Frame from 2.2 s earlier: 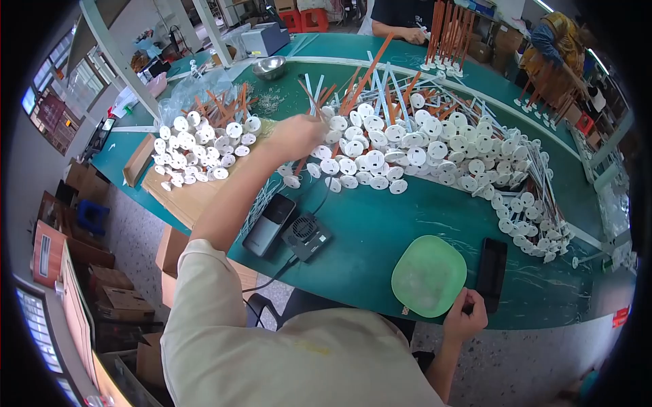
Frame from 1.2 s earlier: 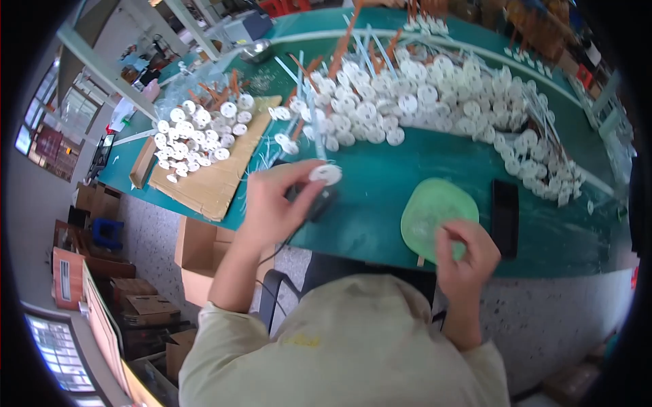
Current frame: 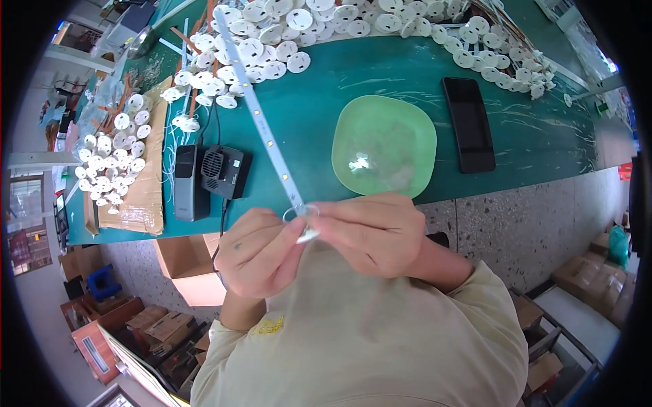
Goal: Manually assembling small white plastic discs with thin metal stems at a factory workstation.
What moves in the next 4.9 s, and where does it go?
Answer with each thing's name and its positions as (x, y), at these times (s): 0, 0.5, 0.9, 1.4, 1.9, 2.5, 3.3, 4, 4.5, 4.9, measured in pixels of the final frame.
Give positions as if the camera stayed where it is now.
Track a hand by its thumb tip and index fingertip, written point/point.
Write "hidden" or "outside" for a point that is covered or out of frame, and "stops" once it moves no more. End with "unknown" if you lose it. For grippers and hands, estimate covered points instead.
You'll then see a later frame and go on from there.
LED strip with white disc base: (265, 132) (218, 249) (235, 267) (239, 264) (239, 263) (238, 263) (235, 262) (233, 274) (233, 271) (232, 263)
left hand: (306, 233)/(299, 217) (310, 299)/(304, 251) (321, 259)/(315, 217) (328, 251)/(321, 211) (333, 251)/(324, 212) (329, 248)/(320, 214) (330, 238)/(320, 201) (326, 242)/(312, 207) (313, 253)/(295, 210) (310, 269)/(263, 216)
right hand: (328, 229)/(317, 221) (326, 248)/(314, 249) (383, 168)/(378, 158) (391, 154)/(389, 147) (394, 152)/(395, 145) (395, 141)/(393, 135) (470, 264)/(475, 264) unknown

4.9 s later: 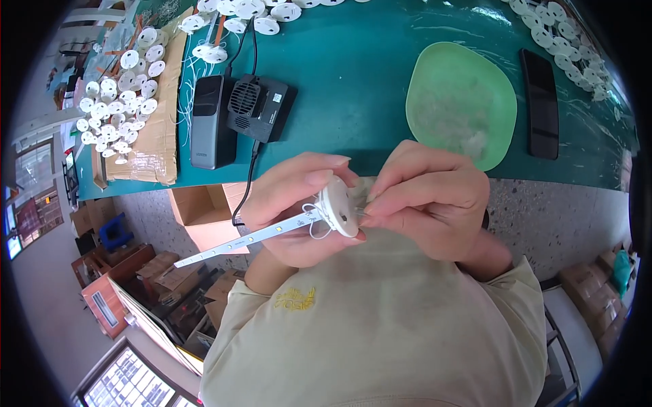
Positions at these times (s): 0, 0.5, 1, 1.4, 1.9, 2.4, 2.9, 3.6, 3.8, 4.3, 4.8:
LED strip with white disc base: (270, 232) (267, 228) (269, 249) (271, 260) (262, 239) (232, 218) (59, 115) hidden hidden hidden hidden
left hand: (369, 242)/(321, 169) (360, 253)/(322, 173) (353, 248)/(342, 192) (340, 256)/(343, 210) (364, 248)/(348, 174) (373, 219)/(360, 152) (99, 115)/(94, 120) (113, 61)/(108, 59) (125, 56)/(111, 55) outside outside
right hand: (367, 221)/(374, 210) (365, 224)/(365, 215) (366, 236)/(375, 230) (366, 243)/(369, 242) (366, 228)/(369, 217) (389, 205)/(390, 189) (432, 176)/(442, 183) (458, 159)/(471, 178) (462, 159)/(472, 176) (474, 167)/(484, 181) (469, 149)/(477, 159)

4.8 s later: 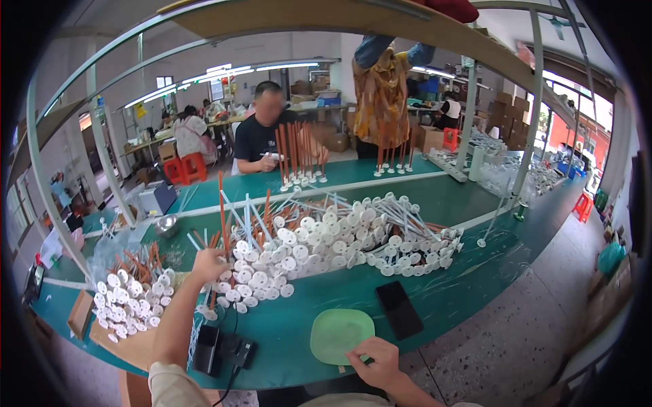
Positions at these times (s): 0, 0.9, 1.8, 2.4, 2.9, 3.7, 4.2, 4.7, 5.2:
LED strip with white disc base: hidden (305, 180) (279, 200) (299, 223) (278, 219) (247, 214) (257, 222) stops
left hand: (229, 267)/(225, 255) (289, 253)/(297, 228) (300, 265)/(309, 241) (313, 262)/(317, 235) (312, 281)/(316, 263) (290, 260)/(297, 244) (298, 251)/(292, 236) (290, 246)/(289, 243) (270, 248)/(291, 217)
right hand: (350, 352)/(355, 355) (301, 259)/(299, 238) (316, 256)/(316, 241) (324, 245)/(325, 240) (342, 327)/(340, 324) (341, 340)/(339, 339) (319, 241)/(312, 233) (302, 249)/(299, 242) (304, 247)/(307, 243)

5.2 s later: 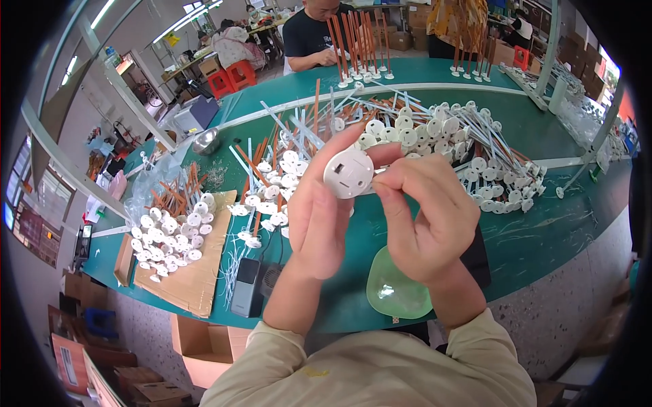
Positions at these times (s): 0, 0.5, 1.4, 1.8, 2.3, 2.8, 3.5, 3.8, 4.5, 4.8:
LED strip with white disc base: (306, 135) (288, 157) (275, 159) (279, 147) (304, 143) (305, 150) (307, 172) hidden hidden hidden
left hand: (321, 187)/(358, 128) (354, 207)/(358, 137) (326, 203)/(337, 175) (355, 238)/(357, 202) (364, 241)/(370, 208) (367, 250)/(367, 217) (362, 251)/(367, 218) (360, 243)/(359, 214) (189, 207)/(185, 200) (193, 208)/(191, 199)
right hand: (379, 179)/(385, 174) (377, 191)/(383, 188) (432, 196)/(441, 189) (366, 231)/(362, 213) (372, 237)/(379, 220) (369, 241)/(376, 225) (366, 241)/(378, 227) (359, 240)/(368, 217) (451, 190)/(450, 183) (493, 177)/(479, 171)

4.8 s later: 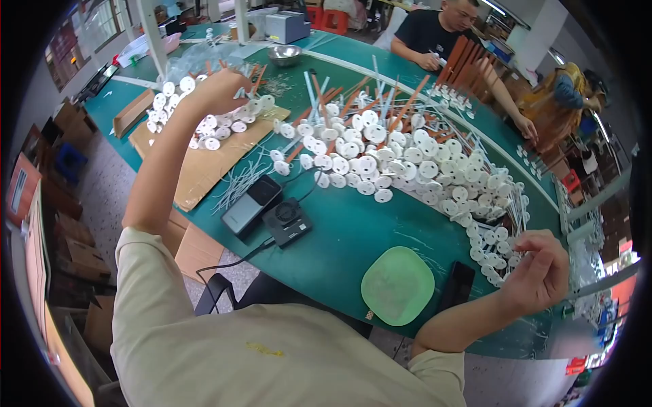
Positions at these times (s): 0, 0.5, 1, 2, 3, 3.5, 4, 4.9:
LED strip with white disc base: hidden hidden (413, 79) (447, 142) (456, 150) hidden hidden (446, 109)
left hand: (244, 100)/(248, 90) (372, 149)/(379, 129) (443, 133)/(445, 83) (443, 218)/(479, 193) (444, 228)/(487, 197) (468, 207)/(482, 186) (467, 219)/(467, 197) (479, 180)/(465, 163)
right hand: (547, 247)/(538, 237) (546, 265)/(549, 253) (502, 238)/(523, 221) (471, 214)/(487, 206) (483, 220)/(497, 214) (498, 219)/(513, 211) (406, 288)/(405, 282) (400, 279)/(400, 273)

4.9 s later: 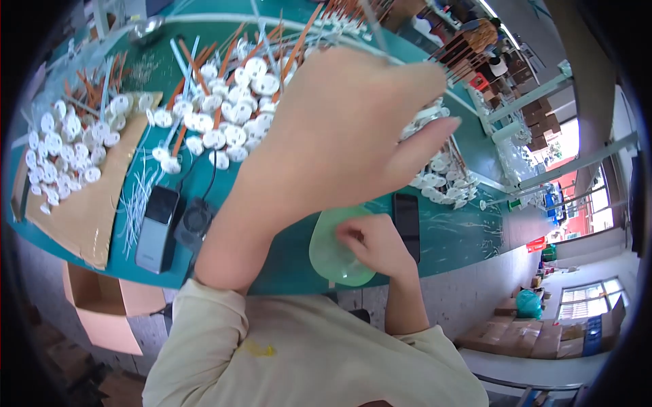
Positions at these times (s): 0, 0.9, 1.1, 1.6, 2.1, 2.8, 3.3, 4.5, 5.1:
LED strip with white disc base: (378, 37) outside outside (350, 4) outside (380, 5) (438, 61) (401, 73) (395, 73)
left hand: (436, 125)/(417, 107) (408, 118)/(397, 116) (426, 121)/(422, 120) (425, 130)/(433, 124) (409, 95)/(410, 102) (436, 137)/(438, 139) (454, 128)/(456, 122) (470, 133)/(462, 118) (499, 242)/(454, 99)
right hand: (349, 235)/(346, 229) (335, 199)/(333, 190) (450, 135)/(453, 124) (441, 131)/(444, 121) (356, 190)/(354, 184) (456, 143)/(462, 136) (452, 148)/(458, 146) (448, 148)/(448, 141) (451, 148)/(462, 150)

